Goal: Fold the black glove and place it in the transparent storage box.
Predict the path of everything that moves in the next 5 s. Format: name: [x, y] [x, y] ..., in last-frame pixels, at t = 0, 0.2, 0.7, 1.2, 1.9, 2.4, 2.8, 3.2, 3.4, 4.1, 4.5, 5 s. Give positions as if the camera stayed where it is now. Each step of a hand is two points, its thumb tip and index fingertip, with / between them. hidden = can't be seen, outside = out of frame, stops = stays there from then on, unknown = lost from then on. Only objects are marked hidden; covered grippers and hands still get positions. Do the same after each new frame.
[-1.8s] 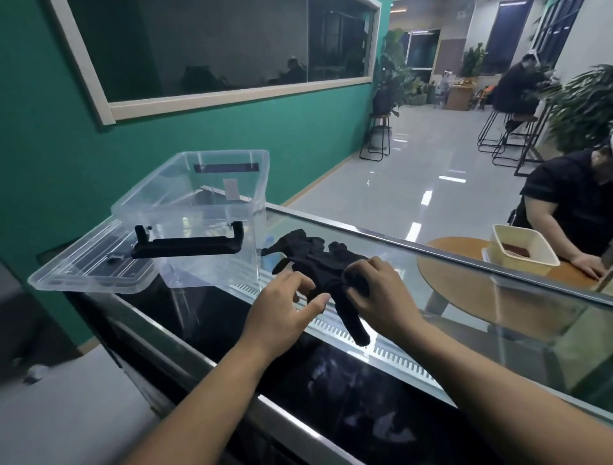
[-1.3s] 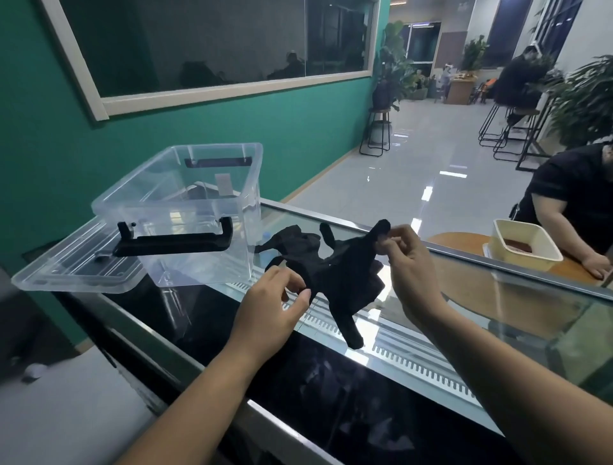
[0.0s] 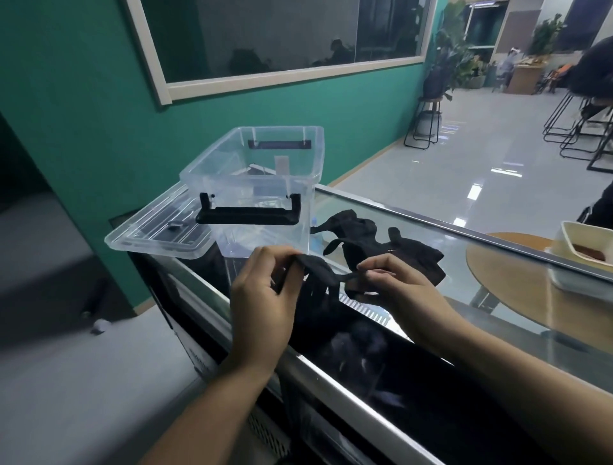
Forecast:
black glove: [316, 288] [309, 291] [315, 302] [316, 307] [303, 325] [316, 336] [314, 342] stops
black glove: [383, 251] [383, 251] [383, 251] [383, 251] [380, 256] [378, 259] [375, 256] [368, 247] [359, 240] [303, 260] [322, 282] [313, 294]
left hand: [299, 263]/[300, 257] [303, 261]/[304, 253] [319, 281]/[324, 266] [310, 324]/[316, 311] [327, 330]/[334, 326] [319, 302]/[323, 299] [320, 303]/[323, 300] [319, 304]/[322, 300] [310, 293]/[316, 286] [314, 253]/[310, 242] [323, 281]/[331, 264] [300, 334]/[318, 323]
right hand: [370, 276]/[361, 273] [366, 276]/[365, 271] [332, 306]/[307, 317] [345, 265]/[305, 296] [350, 231]/[337, 230] [392, 278]/[406, 275] [377, 265]/[378, 250] [387, 239]/[383, 241] [379, 224]/[380, 231] [338, 240]/[313, 261] [347, 229]/[298, 274] [342, 234]/[301, 274]

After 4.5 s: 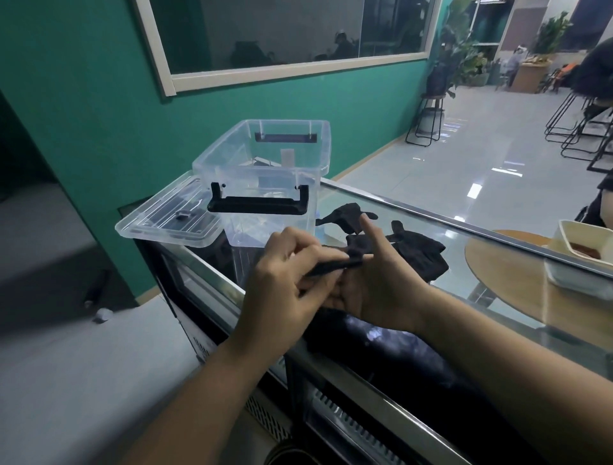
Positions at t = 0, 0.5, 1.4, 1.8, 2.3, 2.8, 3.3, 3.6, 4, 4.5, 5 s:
black glove: [328, 331] [328, 331] [309, 310] [311, 309] [311, 305] [319, 303] [318, 294] [319, 292] [319, 289] [322, 290] [317, 310]
black glove: [331, 268] [322, 280] [323, 296] [323, 296] [319, 293] [327, 290] [324, 287] [323, 285] [321, 282] [323, 283] [317, 300]
left hand: [331, 267]/[338, 251] [307, 319]/[325, 308] [285, 270]/[286, 266] [289, 276]/[287, 275] [272, 266]/[273, 262] [323, 302]/[320, 281] [345, 323]/[335, 303] [339, 323]/[337, 318] [356, 330]/[343, 321] [353, 327]/[348, 325] [288, 281]/[294, 274]
right hand: [354, 219]/[306, 261] [349, 224]/[308, 262] [347, 235]/[308, 261] [346, 235]/[307, 259] [341, 242]/[310, 262] [340, 245]/[318, 257] [349, 253]/[344, 238] [353, 249]/[343, 237] [350, 267]/[343, 244] [351, 277]/[348, 265] [330, 285]/[325, 273]

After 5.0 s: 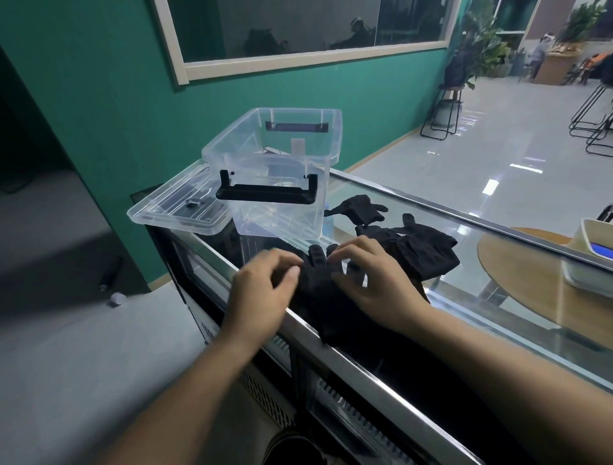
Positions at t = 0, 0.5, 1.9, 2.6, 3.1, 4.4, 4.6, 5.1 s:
black glove: [321, 297] [308, 293] [322, 289] [330, 294] [330, 301] [331, 293] stops
black glove: [323, 290] [311, 285] [324, 283] [332, 289] [333, 299] [333, 290] stops
left hand: [294, 270]/[300, 263] [288, 258]/[284, 259] [328, 318]/[326, 314] [323, 297]/[316, 298] [322, 313]/[324, 294] [304, 295]/[324, 282] [330, 305]/[326, 284] [319, 284]/[320, 280]
right hand: [337, 276]/[331, 263] [323, 303]/[326, 294] [335, 334]/[329, 308] [343, 299]/[349, 281] [340, 312]/[334, 299] [353, 292]/[344, 285] [345, 310]/[341, 288] [346, 284]/[344, 273]

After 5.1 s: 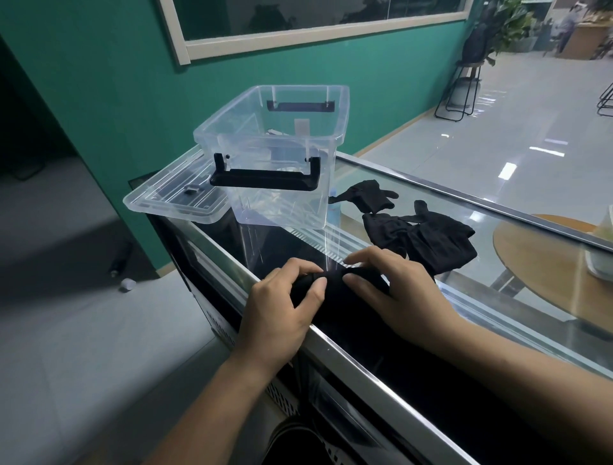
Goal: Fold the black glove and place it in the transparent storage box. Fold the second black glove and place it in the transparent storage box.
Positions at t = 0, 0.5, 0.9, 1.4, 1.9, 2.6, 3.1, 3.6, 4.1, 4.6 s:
black glove: [334, 288] [342, 287] [343, 286] [318, 207] [281, 99] [280, 196] stops
black glove: [336, 286] [343, 285] [345, 284] [323, 204] [286, 96] [282, 193] stops
black glove: [436, 247] [436, 247] [436, 247] [436, 247] [436, 247] [436, 247] [436, 247] [449, 236] [423, 246] [427, 220]
left hand: [320, 278]/[321, 273] [311, 287]/[334, 272] [319, 293]/[340, 265] [282, 214]/[305, 189] [258, 108]/[278, 94] [277, 110]/[290, 106] [354, 192]/[354, 190] [356, 253]/[357, 251] [352, 254]/[354, 258] [367, 253]/[363, 226]
right hand: [350, 278]/[348, 266] [356, 275]/[361, 274] [364, 274]/[359, 278] [361, 265]/[361, 272] [360, 267]/[360, 278] [359, 268]/[358, 279] [360, 269]/[362, 281] [388, 249]/[393, 248] [429, 239]/[438, 243] [440, 185]/[440, 193]

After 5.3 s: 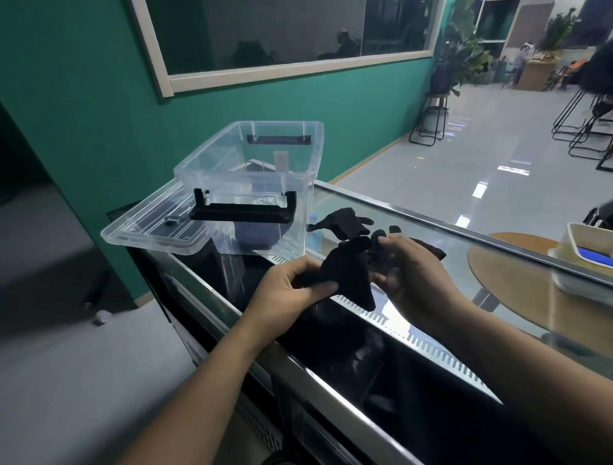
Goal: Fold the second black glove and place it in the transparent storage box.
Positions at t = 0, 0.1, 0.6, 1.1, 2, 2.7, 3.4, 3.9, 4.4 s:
black glove: [347, 271] [342, 268] [309, 262] [322, 289] [324, 311] [326, 312] [322, 332] stops
black glove: [360, 257] [360, 257] [360, 257] [360, 257] [360, 257] [362, 263] [335, 270] [331, 277] [338, 288]
left hand: [333, 286]/[333, 277] [324, 284]/[321, 269] [294, 250]/[280, 248] [316, 292]/[319, 283] [328, 339]/[324, 321] [332, 329]/[332, 305] [322, 294]/[313, 266] [325, 283]/[314, 262] [323, 296]/[327, 264]
right hand: [379, 242]/[377, 245] [379, 244]/[375, 246] [367, 250]/[361, 266] [346, 263]/[313, 277] [375, 253]/[361, 244] [374, 278]/[373, 269] [359, 257]/[357, 271] [350, 262]/[345, 265] [349, 264]/[348, 271]

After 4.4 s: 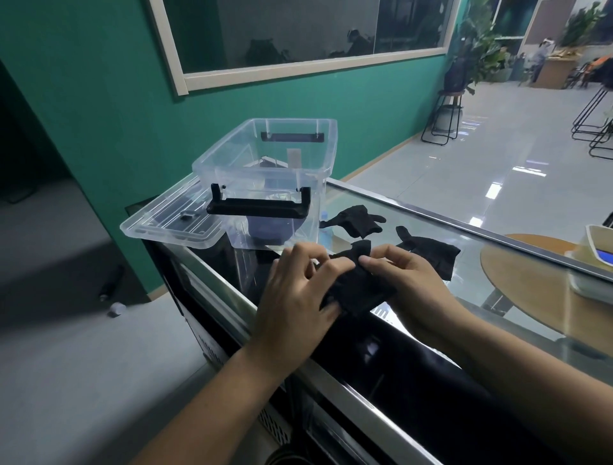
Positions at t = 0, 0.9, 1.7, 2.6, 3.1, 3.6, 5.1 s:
black glove: [340, 331] [340, 331] [340, 331] [340, 331] [326, 318] [324, 314] [331, 312]
black glove: [356, 280] [316, 237] [363, 274] [340, 283] [338, 302] stops
left hand: [337, 291]/[341, 259] [316, 235]/[307, 209] [343, 313]/[352, 297] [353, 337]/[353, 320] [302, 284]/[297, 279] [300, 285]/[293, 280] [329, 326]/[333, 308]
right hand: [363, 260]/[361, 267] [328, 307]/[304, 312] [382, 228]/[337, 254] [352, 230]/[324, 257] [353, 229]/[327, 251] [346, 231]/[330, 246] [347, 253]/[329, 261]

